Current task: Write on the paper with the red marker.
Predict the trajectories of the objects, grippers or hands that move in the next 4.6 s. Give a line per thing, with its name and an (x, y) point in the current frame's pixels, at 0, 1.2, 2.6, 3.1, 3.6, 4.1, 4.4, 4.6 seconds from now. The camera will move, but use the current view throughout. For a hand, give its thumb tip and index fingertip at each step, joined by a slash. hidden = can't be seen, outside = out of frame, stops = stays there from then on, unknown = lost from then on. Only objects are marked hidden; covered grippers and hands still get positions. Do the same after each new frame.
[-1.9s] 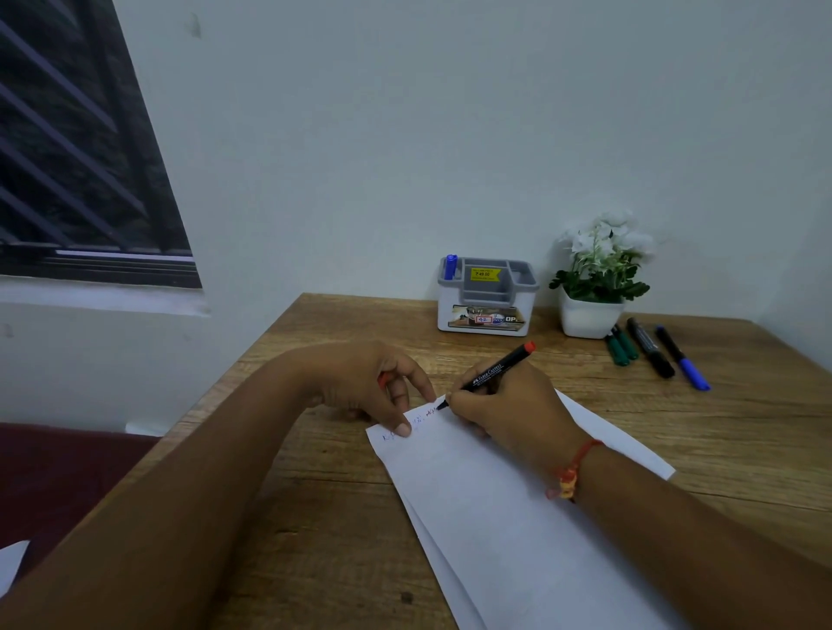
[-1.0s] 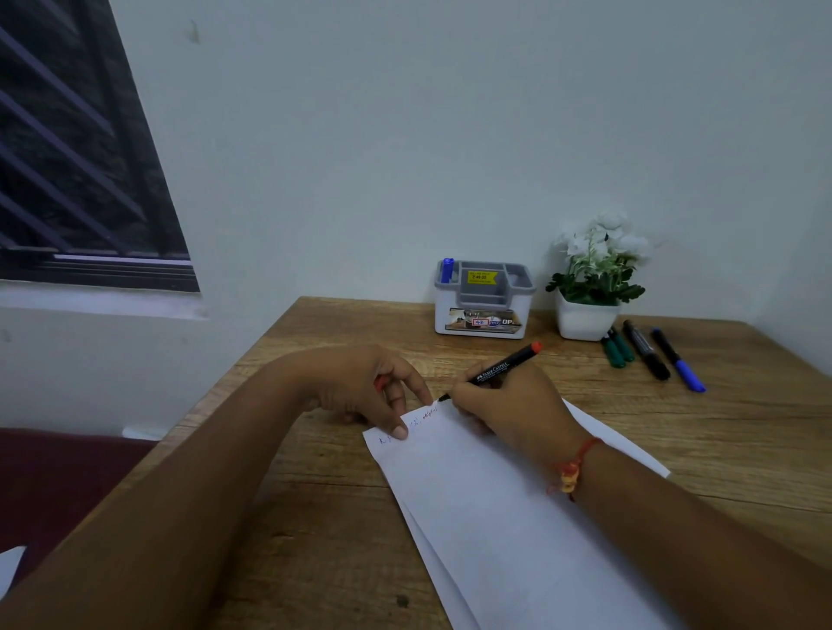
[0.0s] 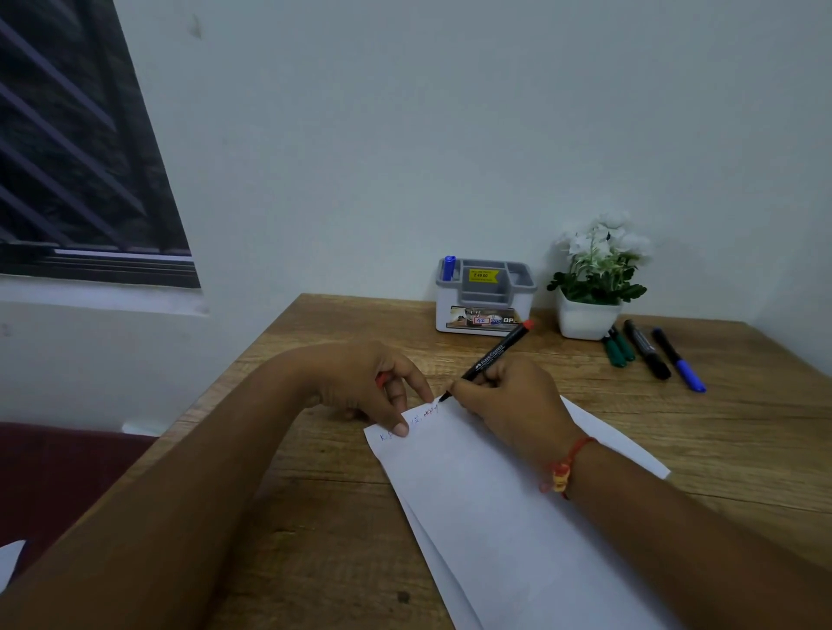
red marker with black barrel: (489, 360) (491, 364) (495, 364) (506, 357) (516, 343) (474, 345) stops
red marker cap: (380, 381) (380, 382) (380, 380) (381, 379) (388, 332) (400, 311) (403, 308) (406, 309)
left hand: (406, 427)/(432, 397) (407, 428)/(432, 400) (408, 428)/(433, 399) (408, 430)/(431, 400) (388, 316)/(399, 311) (398, 292)/(412, 311) (402, 285)/(422, 310) (408, 283)/(426, 305)
right hand: (451, 383)/(461, 402) (457, 389)/(454, 396) (457, 388)/(456, 394) (471, 376)/(465, 383) (492, 338)/(482, 347) (474, 342)/(459, 325) (468, 350)/(463, 334) (463, 354)/(460, 334)

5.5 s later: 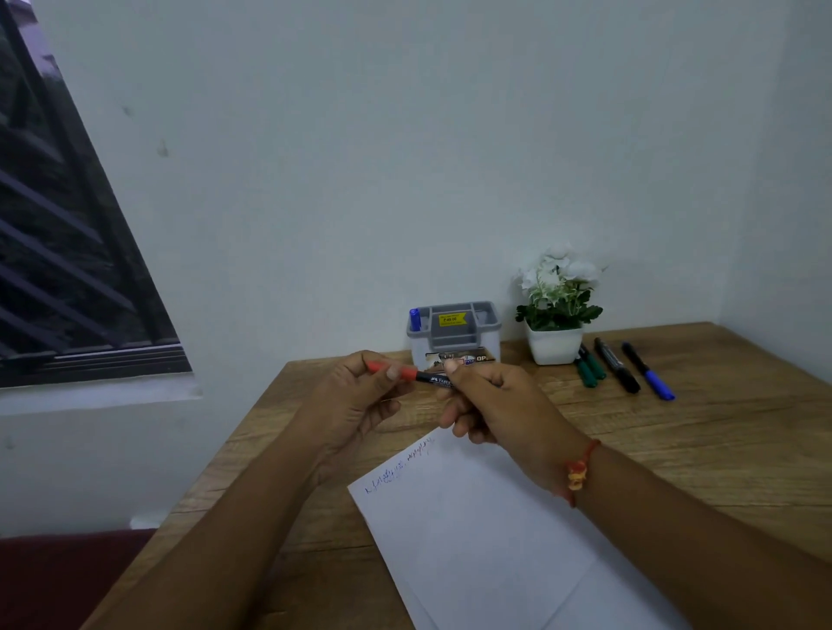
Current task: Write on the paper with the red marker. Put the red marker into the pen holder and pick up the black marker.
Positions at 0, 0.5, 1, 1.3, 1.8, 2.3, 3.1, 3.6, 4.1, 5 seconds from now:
red marker with black barrel: (439, 379) (434, 322) (475, 295) (485, 313) stops
red marker cap: (393, 370) (396, 312) (457, 270) (483, 310) stops
thick black marker: (615, 365) (615, 365) (615, 365) (615, 365) (615, 365) (607, 354) (581, 292) (483, 374) (471, 391) (481, 382)
black marker cap: (599, 346) (599, 346) (599, 346) (599, 346) hidden hidden (575, 286) (450, 363) (444, 380) (415, 370)
left hand: (398, 368)/(397, 370) (404, 316)/(386, 296) (462, 277)/(456, 261) (476, 307)/(481, 299) (440, 373)/(442, 355) (413, 395)/(418, 389) (414, 387)/(418, 370) (440, 372)/(438, 358) (439, 382)/(446, 383) (409, 383)/(403, 379)
right hand: (449, 360)/(438, 399) (534, 324)/(536, 361) (528, 344)/(540, 363) (525, 349)/(537, 365) (552, 356)/(568, 355) (629, 366)/(624, 363) (574, 301)/(591, 265) (462, 379)/(460, 359) (447, 388)/(445, 392) (473, 382)/(462, 351)

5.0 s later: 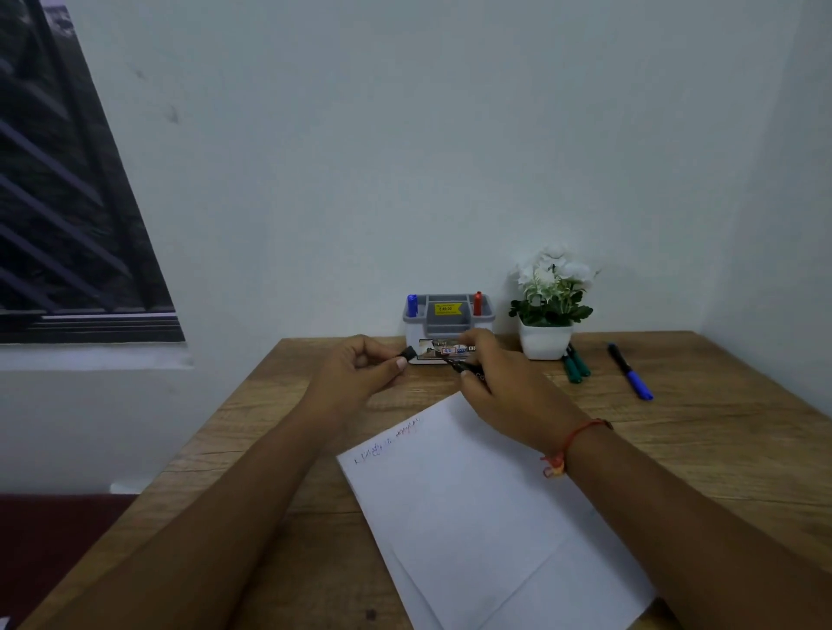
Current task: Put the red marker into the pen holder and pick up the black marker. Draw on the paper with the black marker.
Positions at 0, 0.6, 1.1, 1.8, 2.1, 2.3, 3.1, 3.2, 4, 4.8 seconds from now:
thick black marker: (471, 369) (473, 386) (446, 398) (459, 373) (456, 385) (455, 393) (453, 395) (454, 394) (457, 392) (460, 390)
black marker cap: (408, 353) (377, 374) (375, 385) hidden hidden hidden (375, 381) stops
left hand: (402, 364)/(397, 361) (374, 385)/(379, 370) (382, 393)/(376, 381) (413, 434)/(416, 420) (406, 444)/(411, 424) stops
right hand: (463, 367)/(455, 338) (450, 380)/(433, 379) (442, 393)/(431, 370) (435, 377)/(433, 396) (437, 401)/(440, 404) (437, 413)/(441, 414) (431, 409)/(446, 418) (435, 409)/(446, 418) (438, 407)/(449, 414) (441, 405)/(457, 414)

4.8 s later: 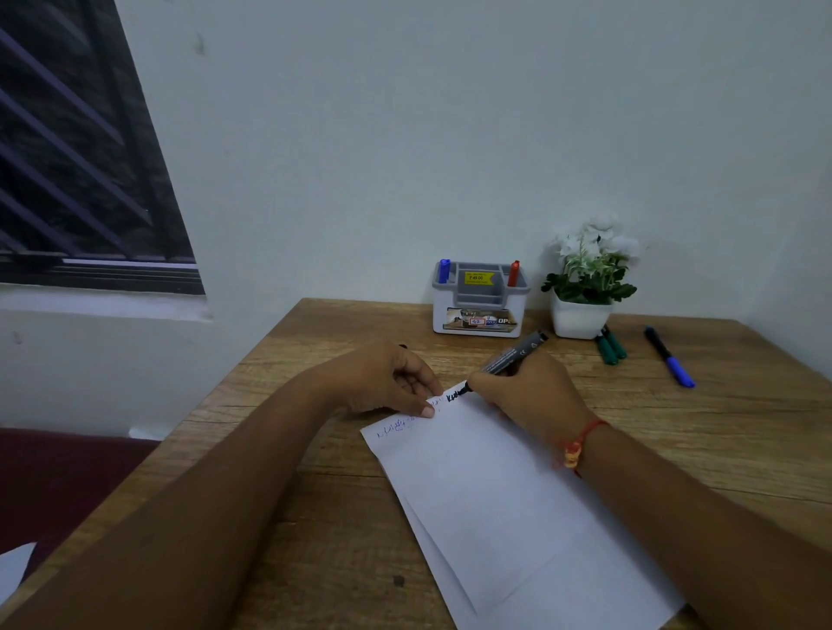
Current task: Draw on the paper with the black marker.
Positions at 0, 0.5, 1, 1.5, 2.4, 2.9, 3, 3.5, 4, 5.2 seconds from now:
thick black marker: (507, 360) (510, 358) (512, 356) (512, 355) (514, 354) (514, 356) (516, 353) (520, 351) stops
right hand: (471, 376)/(486, 386) (474, 375)/(488, 384) (476, 372)/(489, 381) (479, 373)/(489, 384) (483, 368)/(493, 383) (481, 371)/(489, 378) (482, 371)/(491, 379) (485, 366)/(496, 371) (486, 369)/(497, 375) (490, 363)/(502, 366)

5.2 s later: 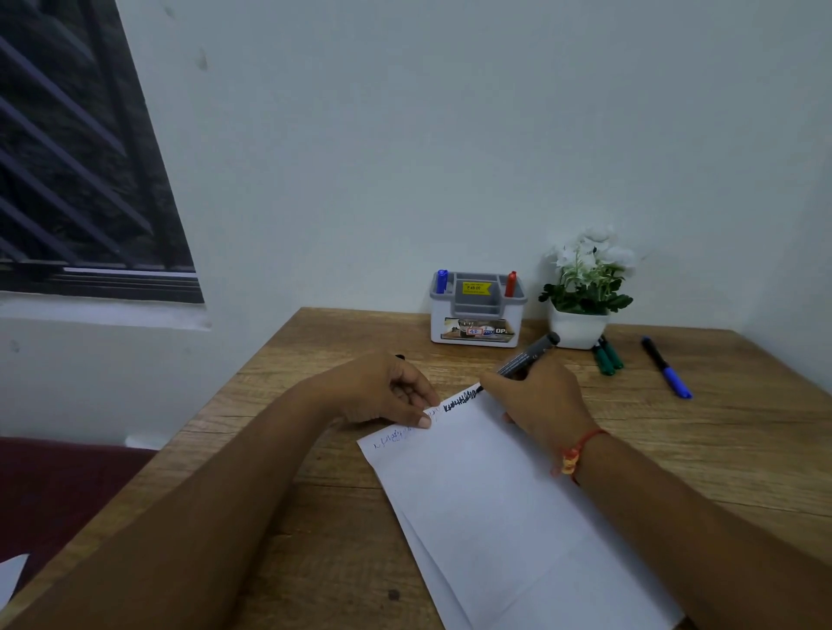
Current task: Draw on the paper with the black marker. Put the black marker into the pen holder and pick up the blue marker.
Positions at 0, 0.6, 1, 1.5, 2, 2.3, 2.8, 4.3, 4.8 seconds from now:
thick black marker: (520, 360) (504, 354) (491, 343) (496, 339) (489, 343) (491, 337) (472, 292) (449, 279) (449, 279)
black marker cap: (399, 356) (399, 356) (405, 338) (427, 340) (436, 344) (438, 340) (427, 288) (447, 270) (447, 270)
blue marker with black barrel: (666, 368) (666, 368) (666, 368) (666, 368) (666, 368) (666, 368) (666, 368) hidden (659, 348)
left hand: (431, 420)/(439, 401) (411, 386)/(389, 347) (409, 352)/(406, 341) (426, 354)/(424, 342) (435, 355)/(444, 340) (431, 351)/(444, 338) (410, 295)/(412, 280) (416, 340)/(420, 338) (424, 351)/(425, 352)
right hand: (487, 374)/(499, 377) (483, 347)/(480, 344) (485, 335)/(472, 334) (496, 327)/(479, 332) (490, 331)/(475, 337) (488, 326)/(474, 340) (536, 296)/(495, 321) (620, 338)/(620, 339) (677, 352)/(673, 360)

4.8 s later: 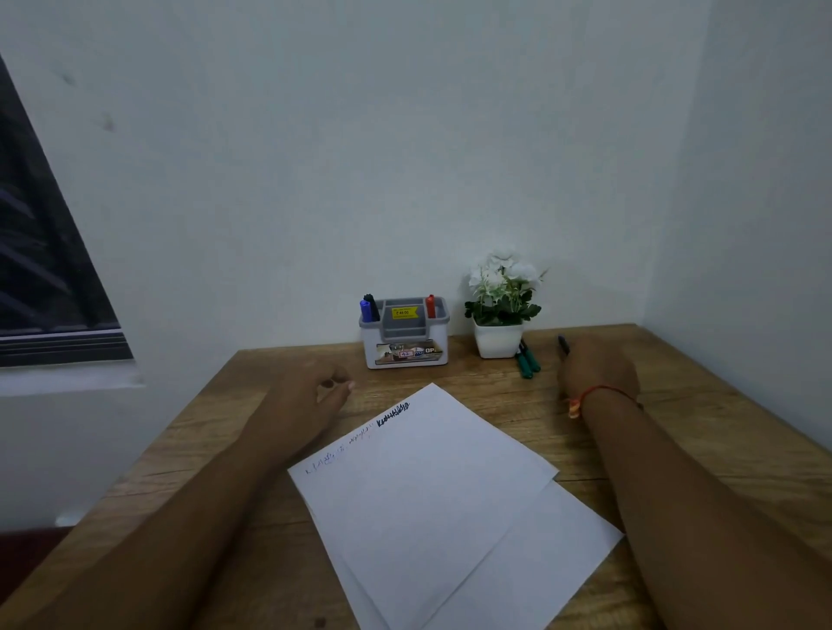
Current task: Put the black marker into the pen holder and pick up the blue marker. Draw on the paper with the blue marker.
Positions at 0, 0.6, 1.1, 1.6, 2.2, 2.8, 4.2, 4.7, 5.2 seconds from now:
blue marker with black barrel: (566, 348) (431, 333) (423, 370) (413, 373) (404, 433) (428, 398) (440, 366) (437, 366) (433, 360)
blue marker cap: hidden (396, 366) (375, 382) (363, 381) (346, 422) stops
left hand: (351, 380)/(354, 380) (375, 377)/(372, 364) (391, 388)/(395, 373) (376, 383)/(388, 379) (370, 436)/(370, 422) (368, 427)/(369, 414) (366, 425)/(382, 401) stops
right hand: (581, 350)/(581, 357) (405, 350)/(410, 344) (393, 357)/(391, 368) (401, 357)/(380, 359) (390, 504)/(378, 441) (401, 400)/(399, 388) (422, 388)/(423, 394) (418, 388)/(422, 395) (409, 378)/(421, 398)

